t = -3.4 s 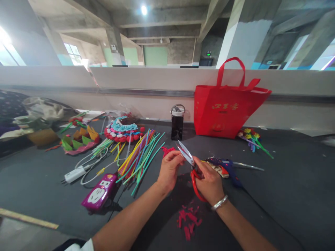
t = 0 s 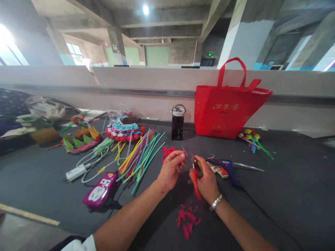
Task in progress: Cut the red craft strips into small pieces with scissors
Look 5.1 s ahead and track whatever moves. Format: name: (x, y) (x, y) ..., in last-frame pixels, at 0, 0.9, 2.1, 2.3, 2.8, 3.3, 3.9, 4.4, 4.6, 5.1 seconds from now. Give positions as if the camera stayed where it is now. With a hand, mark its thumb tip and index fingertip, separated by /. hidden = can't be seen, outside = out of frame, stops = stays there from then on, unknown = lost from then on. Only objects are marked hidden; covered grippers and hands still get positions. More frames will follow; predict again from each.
red-handled scissors: (194, 166) (192, 166) (194, 166) (198, 163) (202, 164) (204, 163) (194, 167) (192, 166) stops
small red craft strip: (184, 153) (181, 154) (181, 151) (187, 157) (192, 167) (193, 166) (184, 152) stops
left hand: (186, 157)/(184, 156) (185, 156)/(184, 157) (183, 154)/(182, 155) (188, 159)/(186, 161) (192, 169)/(192, 170) (194, 167)/(193, 168) (184, 155)/(184, 155) stops

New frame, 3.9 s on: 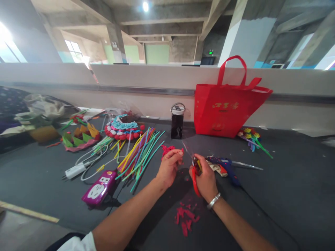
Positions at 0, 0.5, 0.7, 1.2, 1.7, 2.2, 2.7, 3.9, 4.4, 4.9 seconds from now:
red-handled scissors: (193, 165) (191, 164) (191, 164) (190, 164) (203, 161) (203, 161) (200, 162) (191, 164) stops
small red craft strip: (183, 151) (180, 152) (180, 152) (182, 151) (191, 162) (191, 165) (191, 166) (180, 153) stops
left hand: (183, 154)/(183, 154) (183, 154)/(181, 155) (183, 154)/(181, 155) (184, 153)/(183, 155) (190, 166)/(192, 166) (188, 164)/(190, 166) (190, 168)/(191, 169) (184, 154)/(182, 157) stops

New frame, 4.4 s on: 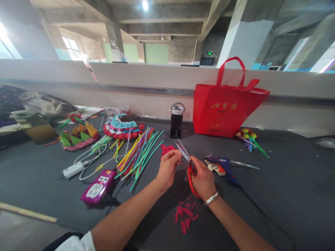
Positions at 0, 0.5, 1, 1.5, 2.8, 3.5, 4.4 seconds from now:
red-handled scissors: (190, 163) (190, 164) (195, 160) (196, 160) stops
small red craft strip: (180, 152) (181, 154) (173, 150) hidden hidden hidden hidden
small red craft strip: hidden hidden hidden hidden (189, 174) (187, 168) (178, 153)
left hand: (183, 154)/(182, 156) (184, 154)/(183, 157) (174, 149)/(173, 150) (177, 155)/(179, 155) (187, 179)/(188, 177) (183, 172)/(183, 172) (179, 158)/(178, 157)
right hand: (192, 168)/(189, 157) (191, 168)/(188, 157) (193, 163)/(193, 155) (194, 161)/(195, 154) (192, 163)/(194, 155) stops

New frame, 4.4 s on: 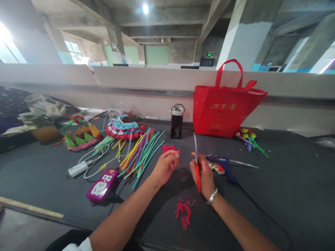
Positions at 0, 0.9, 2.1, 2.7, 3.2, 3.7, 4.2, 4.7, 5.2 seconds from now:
red-handled scissors: (197, 161) (186, 168) (188, 168) (185, 168) (185, 169) (185, 169) (188, 167) (185, 168) (186, 168)
right hand: (193, 163)/(193, 155) (186, 172)/(184, 160) stops

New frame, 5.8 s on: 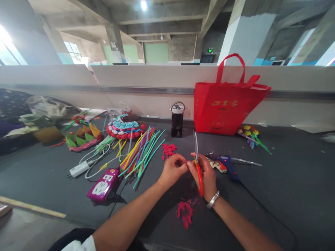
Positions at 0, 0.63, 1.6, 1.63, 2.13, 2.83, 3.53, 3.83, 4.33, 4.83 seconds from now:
red-handled scissors: (197, 161) (201, 161) (187, 165) stops
small red craft strip: (187, 162) (188, 165) (178, 153) stops
left hand: (188, 165)/(186, 166) (186, 164)/(186, 167) (178, 152)/(177, 154) (178, 153)/(177, 154) (180, 154)/(179, 157) (180, 154)/(179, 156) (178, 152)/(177, 156) stops
right hand: (190, 164)/(193, 155) (192, 163)/(194, 154) (189, 170)/(186, 158) stops

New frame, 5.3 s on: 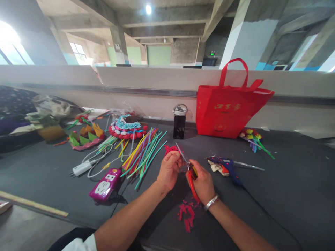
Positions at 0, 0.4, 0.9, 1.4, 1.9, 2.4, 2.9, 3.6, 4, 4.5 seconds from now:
red-handled scissors: (188, 168) (204, 163) (204, 164) (204, 163) (201, 164) (194, 164) (189, 167) (188, 168) (199, 165) (202, 163)
small red craft strip: (180, 153) (189, 160) (191, 166) (193, 167) (192, 168) (182, 154) (180, 156) (180, 155) (182, 154) (190, 164)
left hand: (180, 155)/(179, 157) (187, 163)/(186, 165) (192, 169)/(191, 170) (190, 166)/(190, 166) (191, 171)/(191, 170) (183, 157)/(182, 159) (181, 155)/(181, 158) (182, 155)/(181, 158) (183, 158)/(182, 159) (189, 168)/(190, 170)
right hand: (190, 170)/(187, 161) (195, 163)/(198, 156) (195, 166)/(197, 158) (197, 165)/(197, 157) (195, 166)/(195, 158) (192, 167)/(192, 158) (190, 173)/(187, 161) (190, 173)/(186, 163) (193, 165)/(194, 159) (193, 165)/(196, 157)

